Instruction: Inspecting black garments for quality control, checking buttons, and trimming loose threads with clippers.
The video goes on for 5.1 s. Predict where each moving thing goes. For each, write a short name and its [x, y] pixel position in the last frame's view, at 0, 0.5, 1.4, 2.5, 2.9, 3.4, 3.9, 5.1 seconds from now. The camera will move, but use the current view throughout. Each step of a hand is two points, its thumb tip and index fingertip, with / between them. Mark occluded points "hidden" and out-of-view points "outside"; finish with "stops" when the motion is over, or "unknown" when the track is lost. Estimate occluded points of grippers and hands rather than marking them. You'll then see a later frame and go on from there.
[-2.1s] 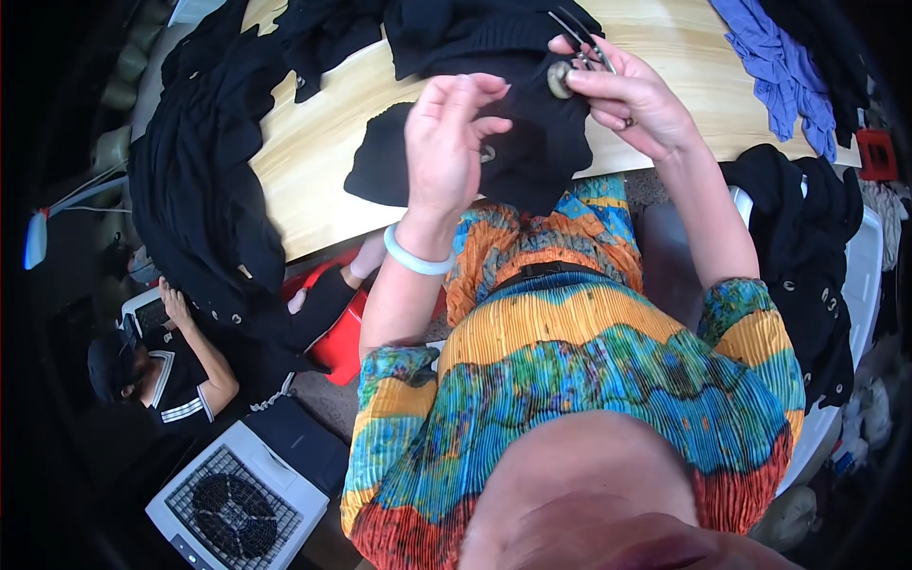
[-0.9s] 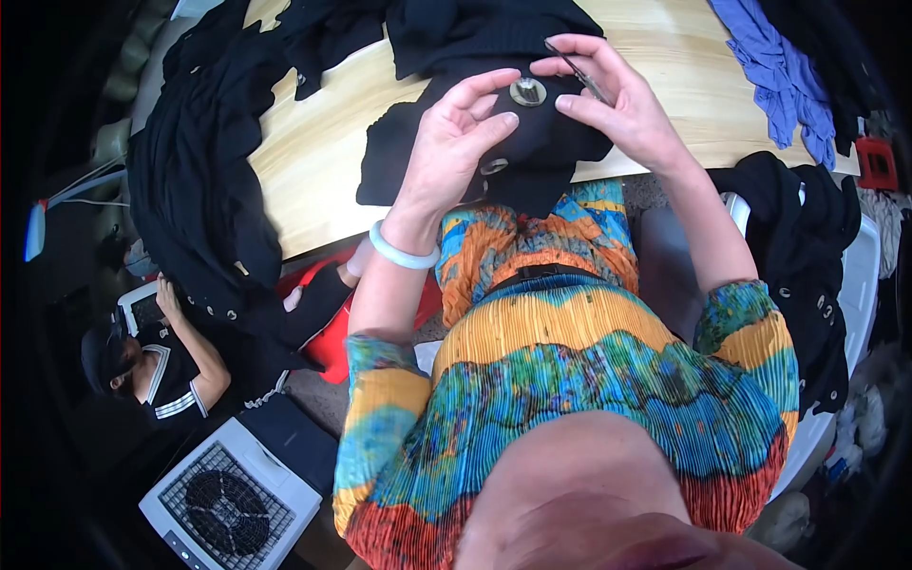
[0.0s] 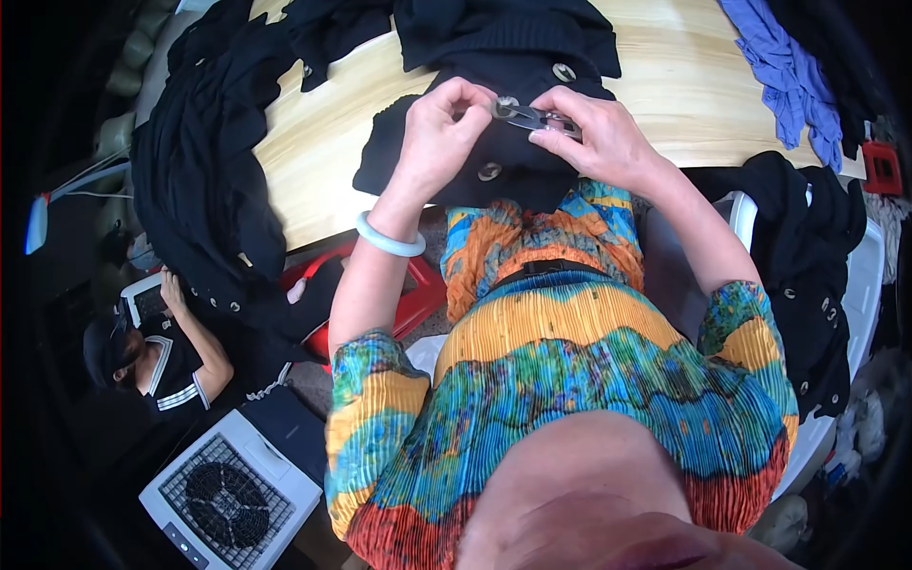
metal thread clippers: [539, 120] [536, 119] [560, 84] [564, 86] [571, 86] [579, 94] [552, 117] [618, 32]
left hand: [487, 103]/[485, 106] [488, 104]/[498, 112] [488, 110]/[479, 103] [532, 121]/[521, 122] [518, 116]/[517, 120] [509, 103]/[517, 109] [526, 105]/[532, 109] [517, 121]/[510, 90]
right hand: [540, 131]/[548, 109] [533, 132]/[543, 113] [539, 110]/[540, 67] [551, 115]/[544, 77] [557, 116]/[550, 82] [566, 111]/[568, 90] [571, 118]/[557, 136] [602, 54]/[598, 23]

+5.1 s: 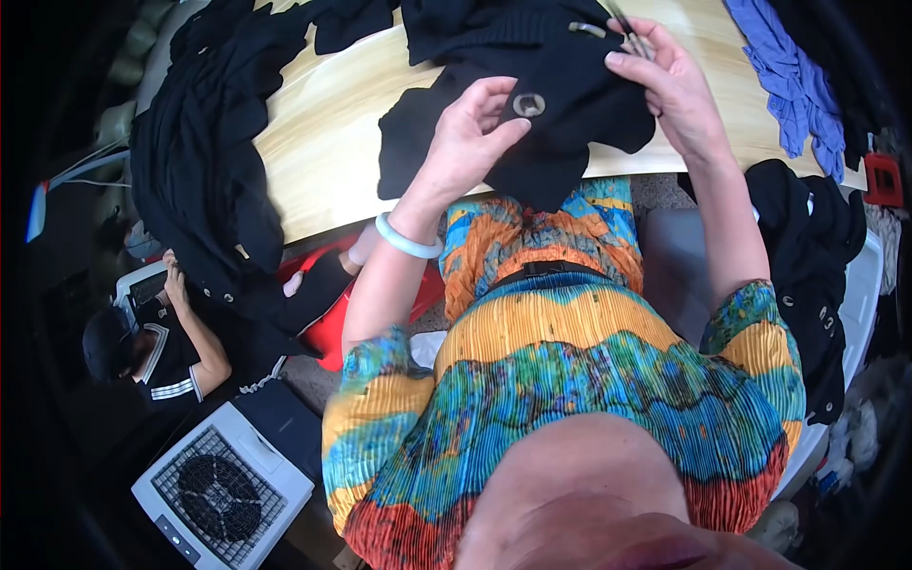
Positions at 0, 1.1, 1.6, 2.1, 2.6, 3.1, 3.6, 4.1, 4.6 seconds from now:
black knit cardigan with large buttons: [527, 83] [536, 106] [531, 113] [529, 114] [521, 89] [524, 84] [522, 82] [532, 97] [520, 85]
metal thread clippers: [630, 34] [595, 106] [585, 102] [584, 92] [580, 103] [565, 130] [565, 119] [582, 90] [575, 64]
left hand: [524, 119]/[518, 88] [552, 136]/[557, 88] [526, 136]/[542, 83] [548, 136]/[530, 100] [528, 118]/[526, 113] [525, 105]/[535, 109] [541, 116]/[546, 121] [483, 86]/[495, 91] [533, 117]/[523, 101]
right hand: [613, 56]/[609, 25] [571, 121]/[586, 75] [578, 124]/[565, 71] [570, 120]/[564, 76] [561, 124]/[558, 83] [583, 136]/[566, 143] [577, 123]/[567, 137] [574, 110]/[555, 68] [564, 94]/[552, 68]

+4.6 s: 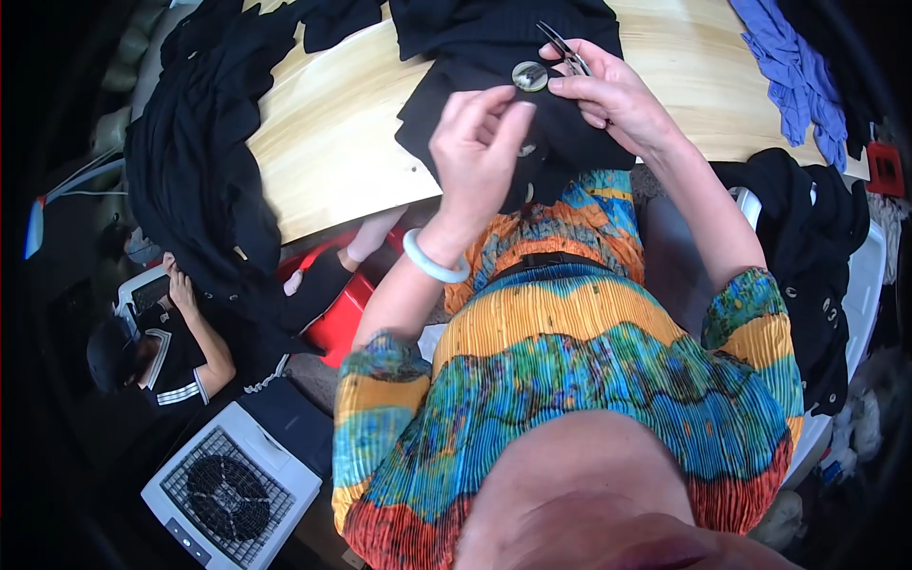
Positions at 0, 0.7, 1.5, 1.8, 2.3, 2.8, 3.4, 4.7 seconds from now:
black knit cardigan with large buttons: [510, 77] [518, 96] [507, 96] [515, 88] [547, 76] [567, 83] [543, 78] [540, 87]
metal thread clippers: [567, 53] [570, 57] [580, 51] [593, 58] [609, 54] [629, 62] [636, 38] [593, 44]
left hand: [525, 110]/[514, 93] [494, 88]/[509, 91] [537, 141]/[537, 141] [578, 208]/[578, 199] [545, 111]/[559, 102] [557, 110]/[571, 92] [563, 127]/[564, 108] [531, 84]/[532, 55]
right hand: [556, 84]/[543, 57] [564, 83]/[549, 66] [574, 76]/[561, 59] [585, 87]/[567, 53] [596, 91]/[574, 41] [609, 74]/[600, 33] [614, 60]/[607, 17] [573, 76]/[566, 41]

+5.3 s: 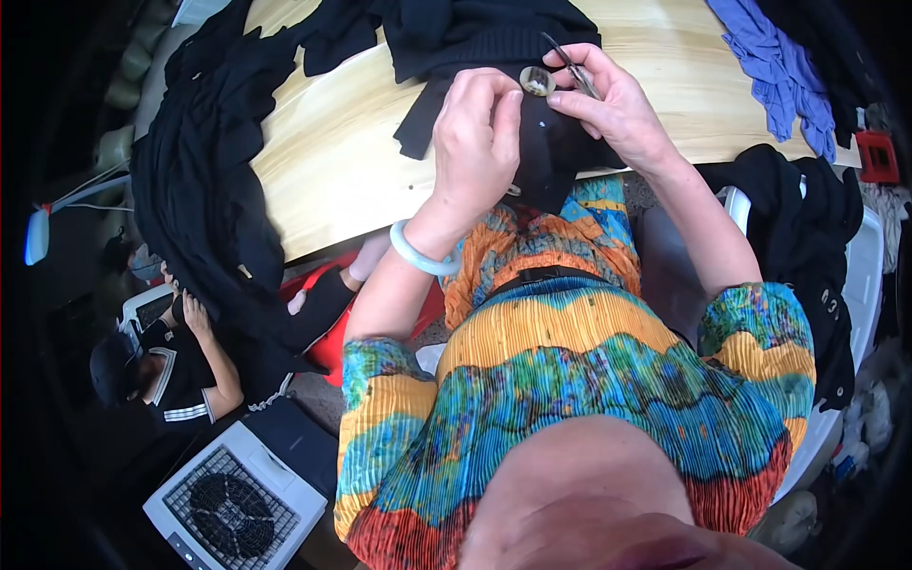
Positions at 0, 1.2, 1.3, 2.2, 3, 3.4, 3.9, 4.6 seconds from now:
black knit cardigan with large buttons: [527, 103] [519, 99] [519, 98] [511, 92] [513, 91] [515, 100] [519, 101] [524, 105]
metal thread clippers: [573, 68] [587, 48] [582, 65] [576, 66] [602, 28] [606, 32] [615, 76] [577, 67]
left hand: [510, 92]/[507, 91] [509, 79]/[513, 84] [508, 77]/[514, 80] [487, 76]/[494, 80] [509, 110]/[502, 105] [494, 117]/[498, 74] [508, 110]/[508, 72] [518, 102]/[534, 72]
right hand: [553, 96]/[548, 58] [583, 69]/[579, 51] [603, 83]/[583, 83] [598, 81]/[578, 94] [585, 42]/[583, 27] [591, 54]/[588, 31] [587, 88]/[597, 47] [558, 88]/[548, 50]

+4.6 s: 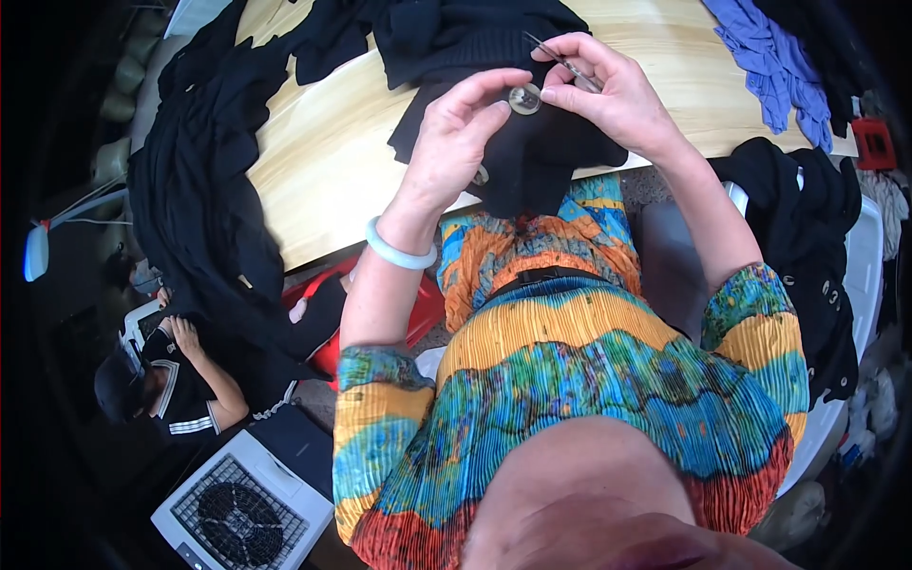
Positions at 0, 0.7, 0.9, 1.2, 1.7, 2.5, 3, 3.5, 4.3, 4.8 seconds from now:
metal thread clippers: [567, 67] [566, 74] [547, 96] [548, 103] [536, 100] [554, 52] [583, 82] [560, 112] [594, 77] [577, 67]
left hand: [509, 105]/[525, 74] [506, 85]/[511, 80] [496, 77]/[499, 74] [491, 75]/[496, 71] [496, 72]/[499, 69] [515, 121]/[503, 98] [502, 113]/[512, 98] [492, 108]/[501, 88] [490, 104]/[504, 81] [502, 111]/[499, 63]
right hand: [549, 89]/[538, 52] [554, 88]/[564, 58] [552, 112]/[553, 85] [549, 120]/[556, 95] [538, 115]/[545, 91] [563, 62]/[555, 56] [560, 101]/[563, 60] [556, 131]/[561, 98] [572, 90]/[578, 58] [560, 74]/[545, 9]

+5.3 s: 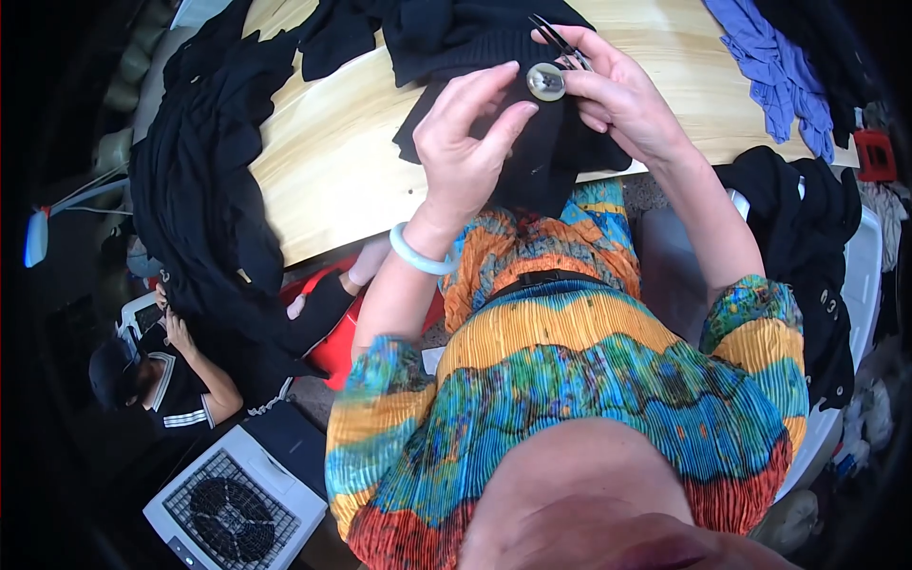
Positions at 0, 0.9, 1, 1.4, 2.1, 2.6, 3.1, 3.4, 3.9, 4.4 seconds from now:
black knit cardigan with large buttons: [519, 94] [523, 104] [517, 107] [517, 103] [526, 112] [523, 110] [521, 87] [517, 94] stops
metal thread clippers: [563, 47] [585, 57] [582, 52] [548, 105] [542, 96] [542, 96] [569, 55] [589, 46] [581, 54] [607, 31]
left hand: [524, 105]/[516, 71] [509, 90]/[514, 97] [503, 85]/[510, 92] [511, 80]/[521, 86] [521, 88]/[521, 90] [507, 85]/[513, 87] [444, 86]/[455, 86] [460, 104]/[458, 75] [484, 97]/[498, 88] [489, 127]/[495, 83]
right hand: [562, 72]/[543, 37] [566, 68]/[563, 52] [572, 61]/[574, 46] [569, 113]/[550, 121] [554, 99]/[550, 112] [551, 103]/[550, 110] [588, 65]/[566, 67] [585, 56]/[568, 37] [558, 67]/[545, 36] [587, 47]/[585, 25]

